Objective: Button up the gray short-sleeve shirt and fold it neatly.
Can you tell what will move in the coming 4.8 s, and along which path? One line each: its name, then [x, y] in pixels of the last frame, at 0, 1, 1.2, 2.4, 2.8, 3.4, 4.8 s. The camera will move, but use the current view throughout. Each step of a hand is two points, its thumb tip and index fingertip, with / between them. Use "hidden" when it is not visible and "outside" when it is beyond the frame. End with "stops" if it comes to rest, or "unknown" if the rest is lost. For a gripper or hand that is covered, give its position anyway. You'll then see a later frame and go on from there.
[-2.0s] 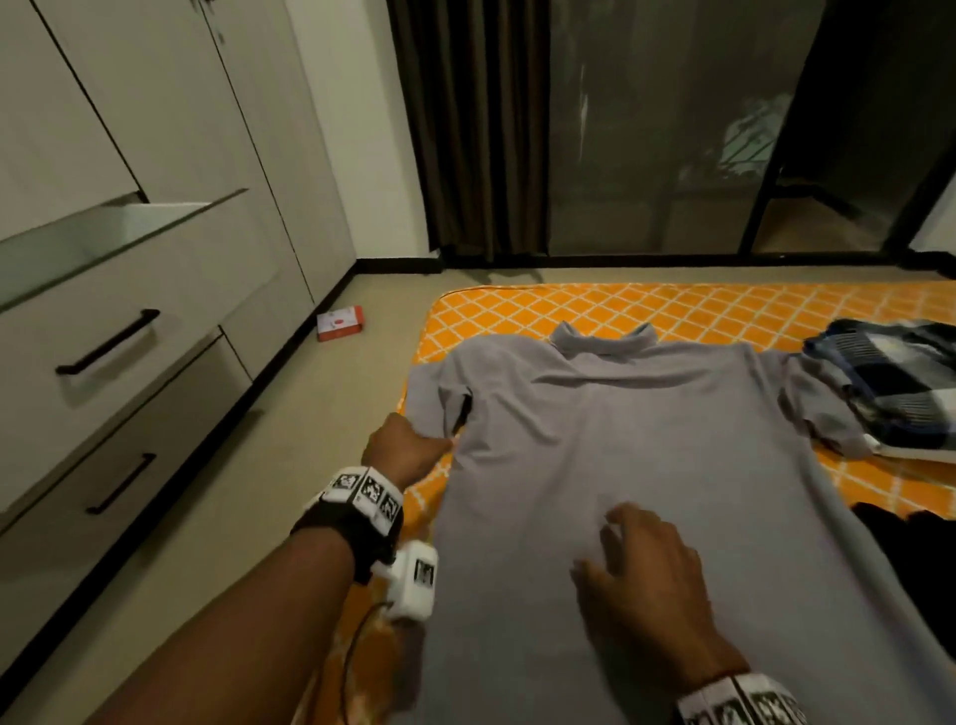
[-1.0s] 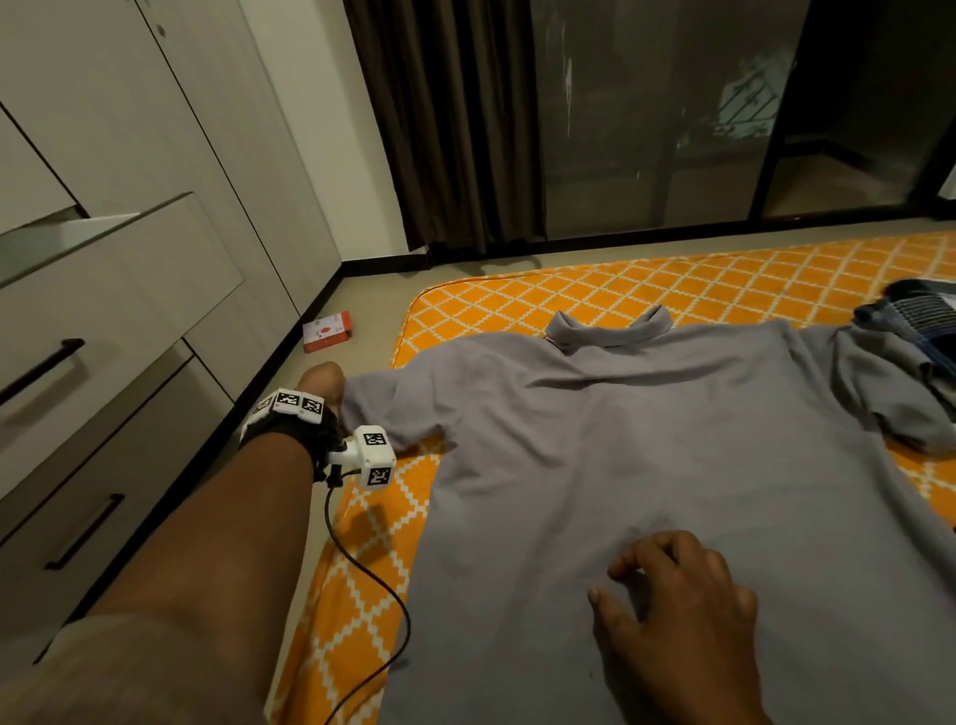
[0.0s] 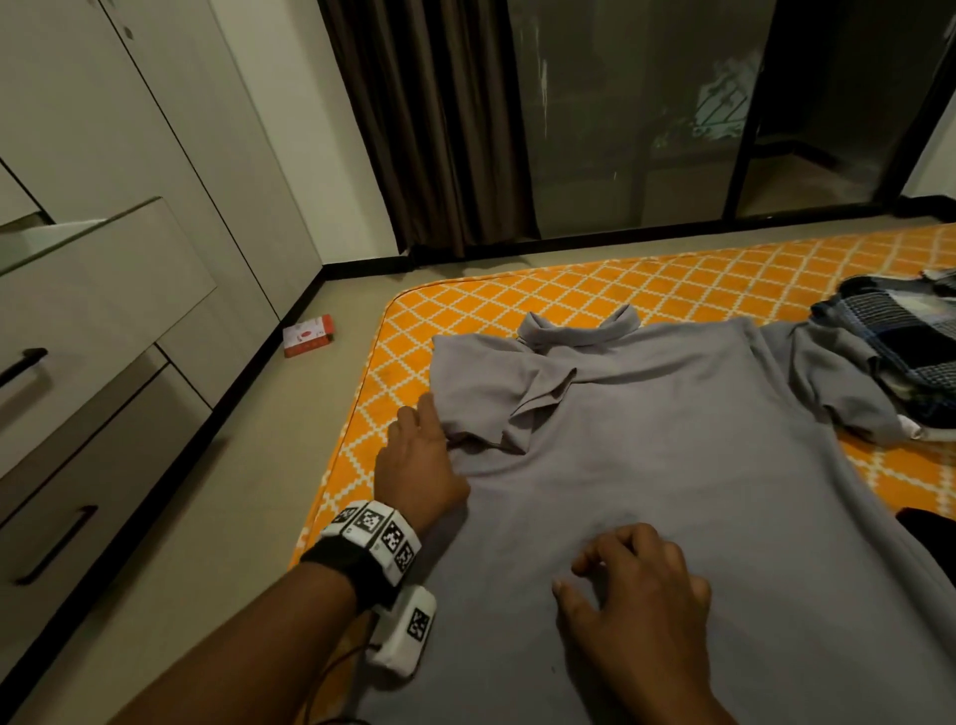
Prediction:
gray short-sleeve shirt: [635, 501] [607, 514] [646, 523] [689, 532] [679, 530] [674, 539] [641, 523]
left hand: [459, 476]/[429, 407] [573, 449]/[532, 391] [731, 441]/[711, 373] [784, 417]/[754, 335] [661, 333]/[637, 347] [812, 467]/[784, 406] [741, 446]/[678, 372]
right hand: [547, 577]/[577, 573] [661, 533]/[694, 516] [842, 543]/[886, 535] [885, 570]/[903, 554] [925, 576]/[922, 562] [878, 574]/[871, 568] [797, 562]/[848, 517]

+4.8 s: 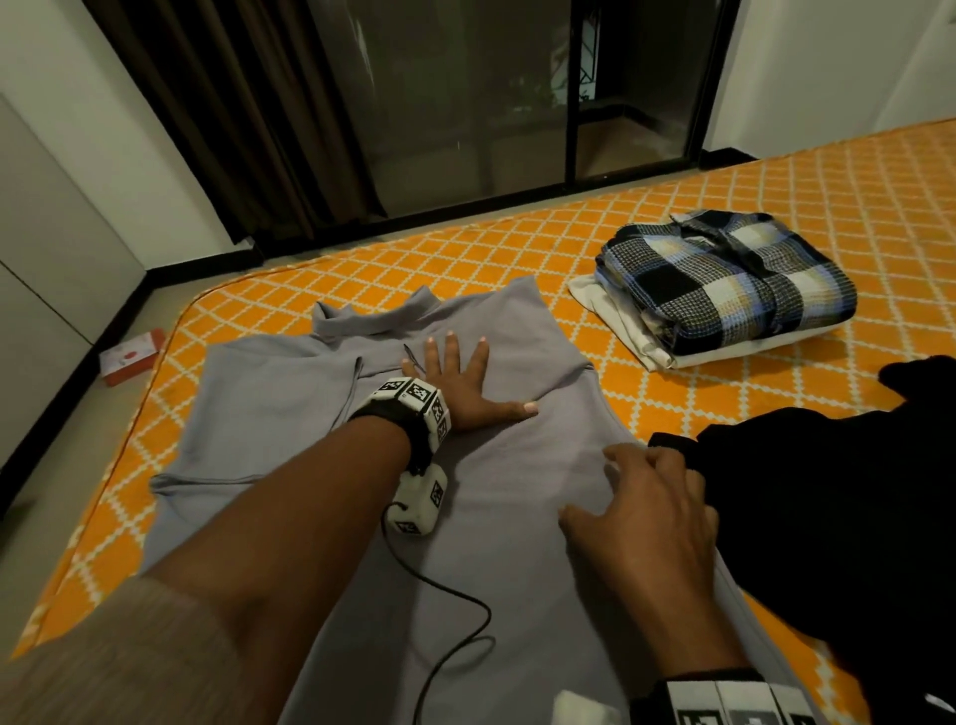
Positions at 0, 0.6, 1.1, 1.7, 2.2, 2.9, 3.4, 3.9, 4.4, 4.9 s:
gray short-sleeve shirt: [441, 501] [429, 487] [430, 481] [420, 486] [479, 540] [394, 553] [375, 538] [270, 567] [155, 700] outside
left hand: [531, 404]/[482, 339] [463, 349]/[437, 321] [416, 320]/[407, 320] [476, 381]/[475, 340] [581, 382]/[623, 365] [457, 333]/[485, 323] [401, 390]/[413, 330] [356, 688]/[410, 552] outside outside
right hand: [561, 509]/[606, 454] [533, 507]/[590, 468] [533, 503]/[586, 468] [568, 512]/[600, 471] outside/[768, 663] outside/[566, 642] [474, 709]/[480, 699] outside outside outside

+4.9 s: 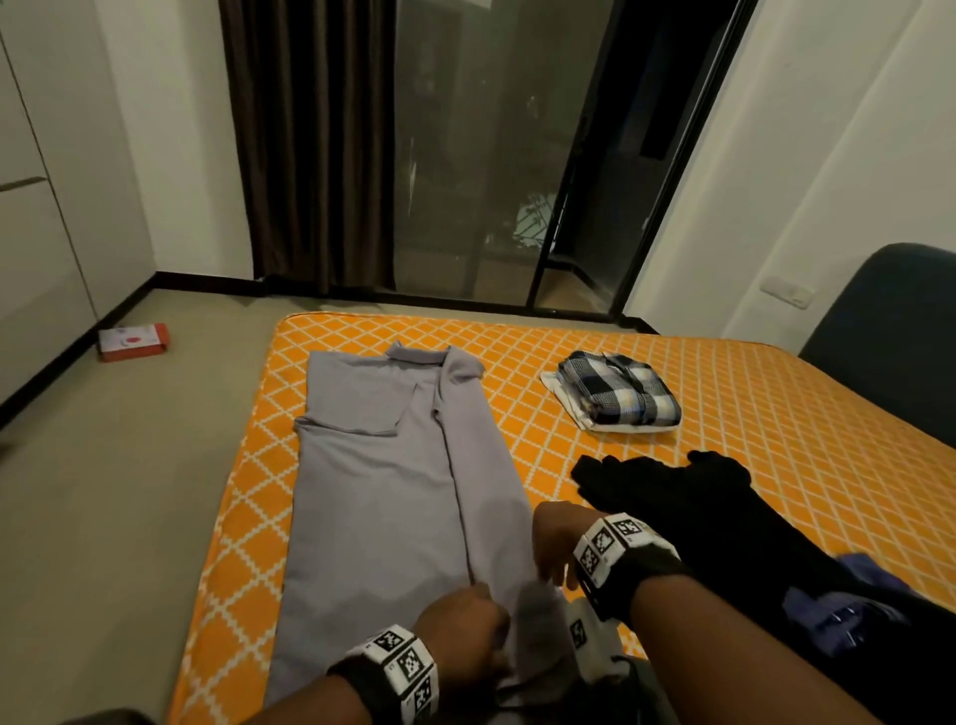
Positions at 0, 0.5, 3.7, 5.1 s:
left hand: [513, 661]/[494, 642] [474, 641]/[465, 629] unknown
right hand: [548, 576]/[558, 572] [572, 631]/[601, 606] unknown

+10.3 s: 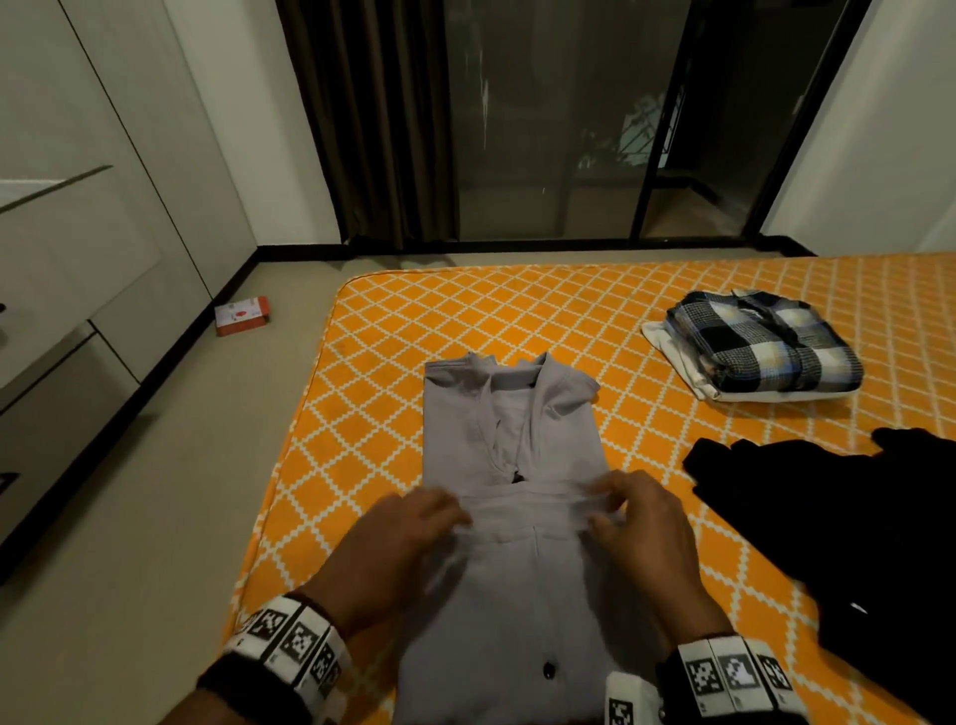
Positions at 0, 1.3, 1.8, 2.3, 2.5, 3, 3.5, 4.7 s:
gray short-sleeve shirt: [517, 531] [513, 486] [525, 544] [527, 516] [519, 516] stops
left hand: [454, 542]/[466, 525] [438, 545]/[467, 532] [439, 559]/[449, 558] [440, 512]/[439, 528] [435, 527]/[420, 543] [450, 459]/[438, 464] [441, 460]/[424, 429] [511, 538]/[477, 445]
right hand: [596, 520]/[592, 491] [597, 554]/[564, 511] [619, 588]/[587, 578] [598, 515]/[615, 532] [598, 490]/[613, 515] [575, 459]/[601, 438] [597, 453]/[606, 436] [548, 471]/[614, 456]

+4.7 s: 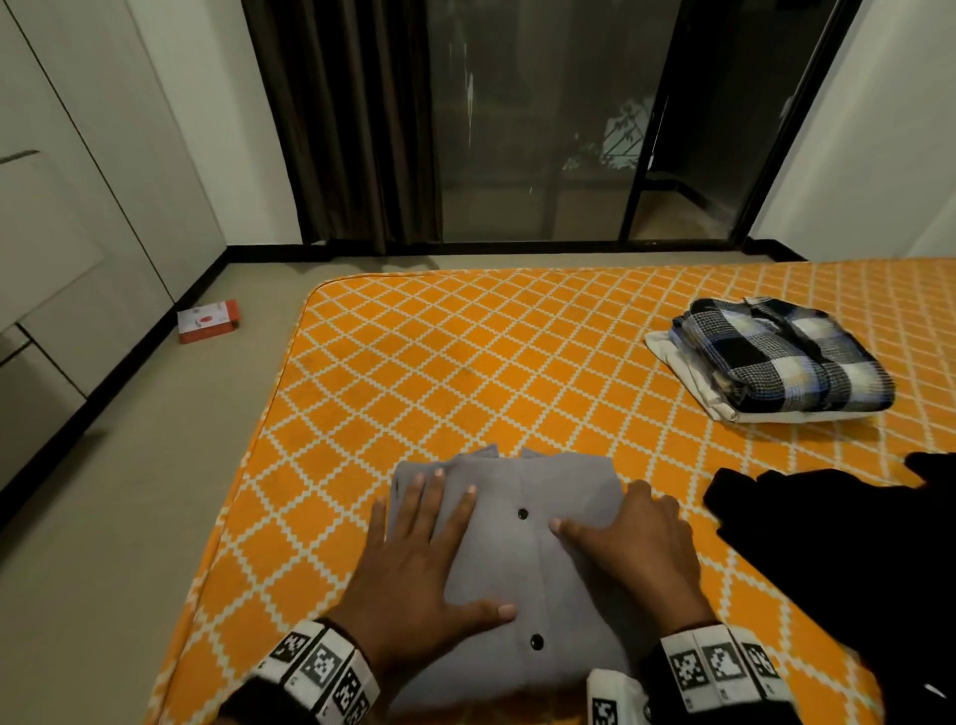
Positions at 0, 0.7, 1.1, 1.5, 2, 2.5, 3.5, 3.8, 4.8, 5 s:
gray short-sleeve shirt: [511, 571] [516, 559] [520, 572] [524, 587] [501, 596] [492, 608] [502, 604] [490, 599] [480, 615] [482, 607]
left hand: [510, 608]/[466, 485] [553, 527]/[519, 467] unknown
right hand: [551, 515]/[626, 492] [558, 532]/[541, 494] unknown

